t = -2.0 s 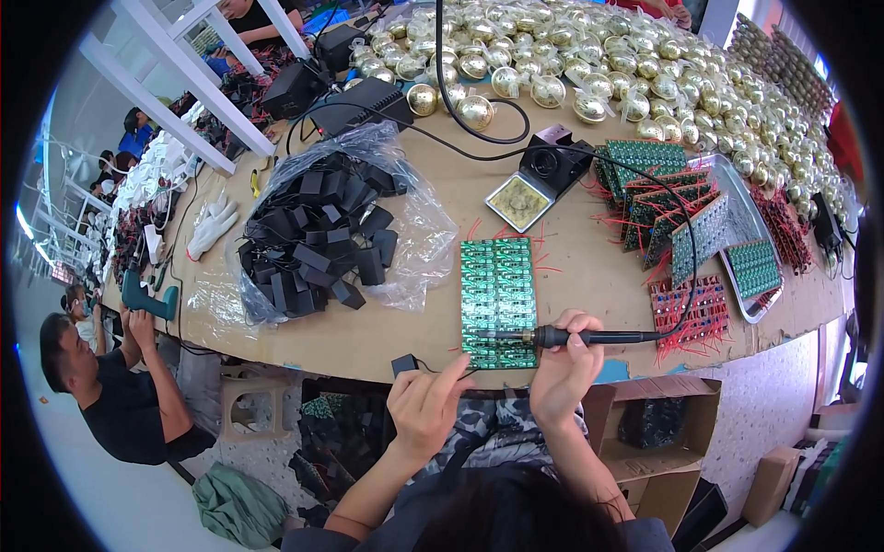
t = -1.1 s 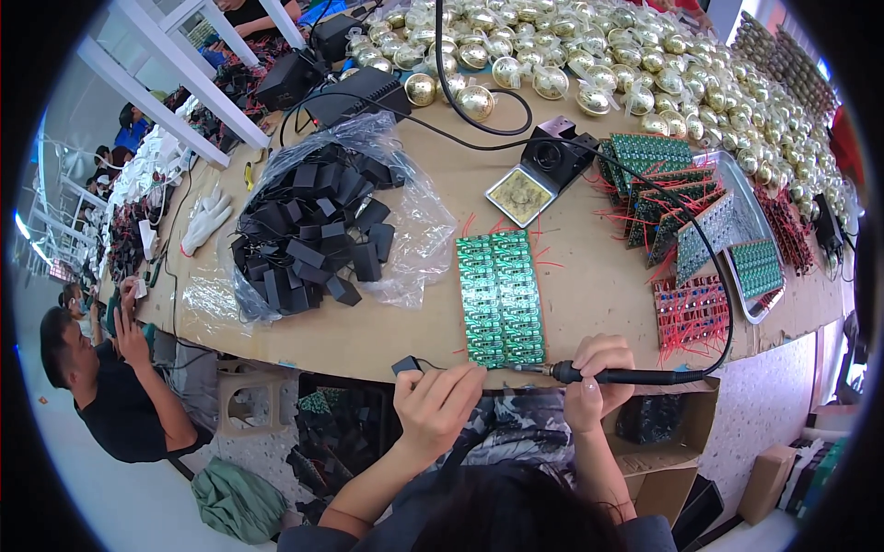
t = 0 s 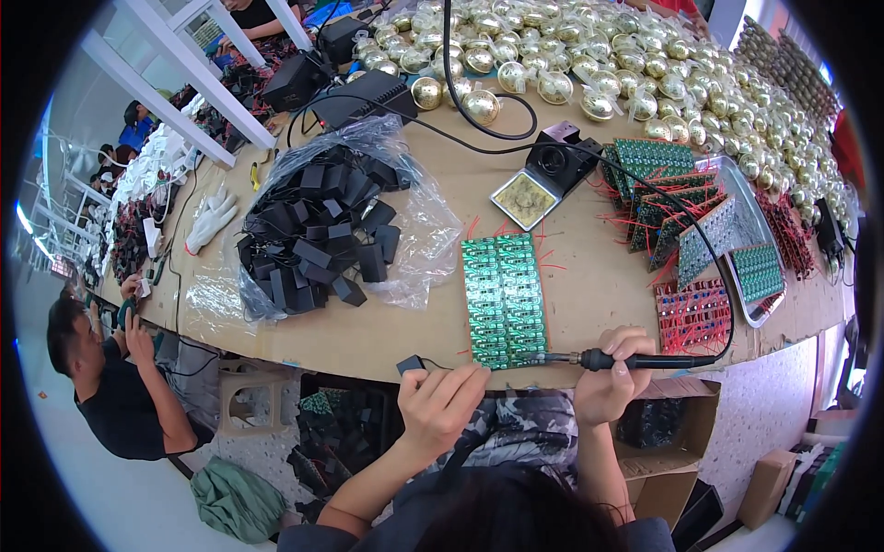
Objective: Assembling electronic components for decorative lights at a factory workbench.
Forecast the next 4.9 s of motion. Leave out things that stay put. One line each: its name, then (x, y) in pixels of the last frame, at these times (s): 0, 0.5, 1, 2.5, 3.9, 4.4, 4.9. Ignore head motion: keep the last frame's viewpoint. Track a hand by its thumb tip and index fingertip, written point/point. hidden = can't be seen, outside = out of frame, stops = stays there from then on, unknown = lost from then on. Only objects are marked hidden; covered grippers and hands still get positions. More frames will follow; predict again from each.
black soldering iron: (615, 360) (639, 347) (639, 342) (622, 355) (602, 371) (626, 361) (630, 356)
left hand: (475, 380)/(481, 371) (479, 381)/(482, 369) (303, 217)/(293, 203) (506, 391)/(504, 383) (505, 380)/(501, 379) stops
right hand: (616, 364)/(621, 352) (642, 348)/(646, 337) (641, 341)/(645, 331) (618, 356)/(623, 344) (594, 374)/(598, 366) (623, 363)/(627, 353) (632, 359)/(633, 347)

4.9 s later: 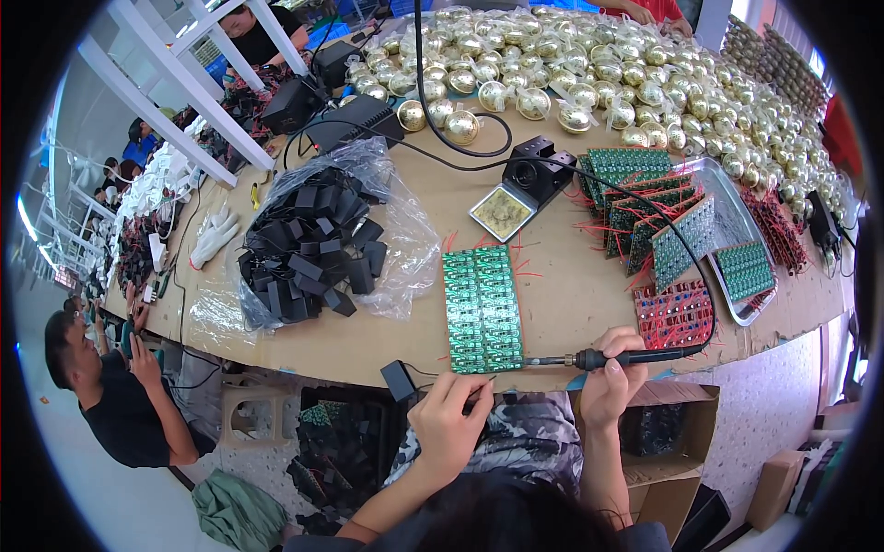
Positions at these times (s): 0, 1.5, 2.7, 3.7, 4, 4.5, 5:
left hand: (483, 384)/(480, 383) (488, 381)/(483, 381) (490, 378)/(481, 381) (515, 413)/(503, 387) (516, 423)/(525, 408) (504, 391)/(500, 383) (501, 383)/(498, 379)

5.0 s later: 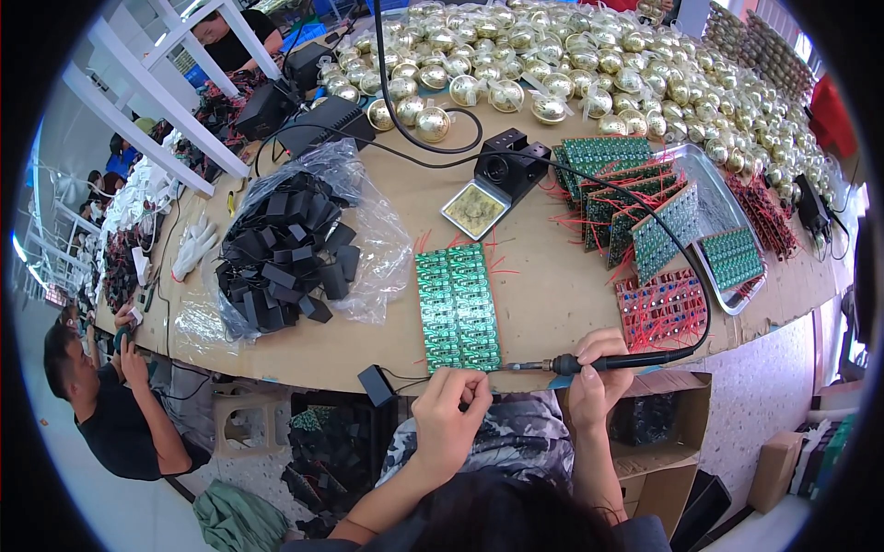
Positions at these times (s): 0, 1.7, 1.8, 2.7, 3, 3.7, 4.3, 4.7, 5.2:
black soldering iron: (587, 363) (591, 363) (591, 362) (594, 362) (594, 357) (604, 354) (605, 353) (601, 348) (529, 363)
black box capacitor with wire leads: (315, 309) (315, 309) (315, 309) (315, 309) (315, 309) (312, 319) (324, 340) (334, 354) (346, 372)
left hand: (482, 383)/(478, 380) (486, 382)/(480, 384) (486, 382)/(480, 384) (487, 382)/(480, 382) (488, 380)/(480, 380) (322, 321)/(310, 310) (323, 335)/(317, 334) (337, 345)/(333, 342) (414, 371)/(413, 363)
right hand: (581, 366)/(587, 357) (588, 367)/(593, 357) (588, 366)/(593, 356) (591, 364)/(596, 353) (590, 361)/(596, 349) (601, 357)/(604, 346) (604, 354)/(607, 345) (599, 351)/(602, 339) (522, 365)/(525, 355)

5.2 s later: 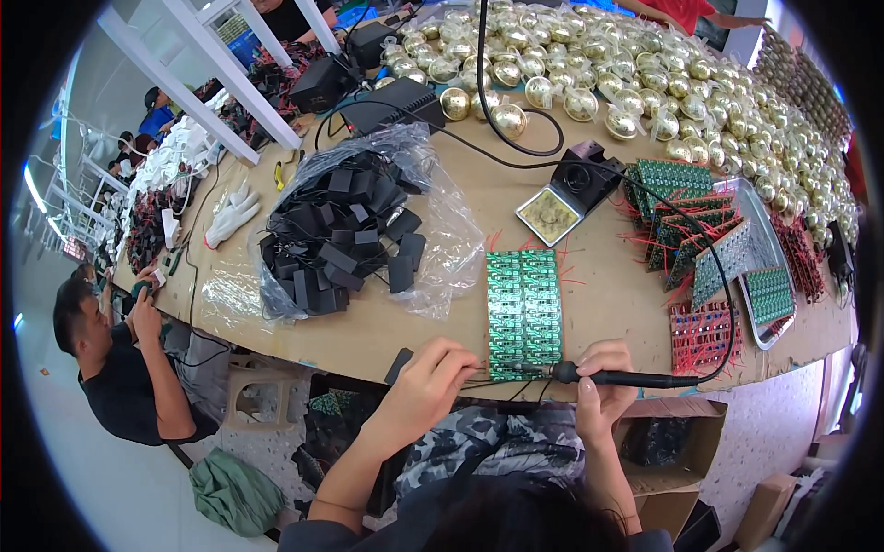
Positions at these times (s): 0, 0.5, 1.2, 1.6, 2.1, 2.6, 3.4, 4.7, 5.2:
black soldering iron: (587, 374) (584, 379) (578, 378) (582, 378) (580, 378) (591, 374) (600, 372) (613, 366) (602, 371)
black box capacitor with wire leads: (399, 366) (397, 370) (396, 371) (395, 371) (395, 371) (395, 371) hidden (425, 354) (428, 355)
left hand: (470, 371)/(471, 363) (480, 370)/(476, 366) (478, 369)/(473, 365) (478, 369)/(472, 364) (478, 368)/(473, 364) (478, 368)/(474, 364) (469, 381)/(460, 356) (490, 375)/(491, 367) (494, 373)/(495, 365)
right hand: (580, 376)/(585, 366) (576, 382)/(582, 373) (570, 381)/(575, 374) (575, 380)/(579, 370) (571, 382)/(575, 372) (583, 378)/(590, 369) (593, 375)/(600, 365) (607, 369)/(613, 360) (595, 372)/(599, 365)

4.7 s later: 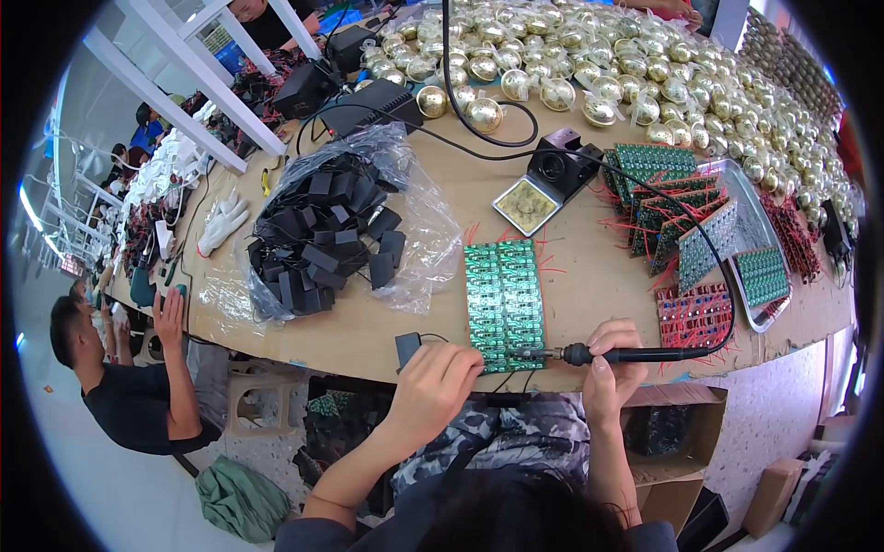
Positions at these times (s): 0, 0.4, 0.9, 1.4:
right hand: (591, 357)/(598, 348) (580, 362)/(583, 354) stops

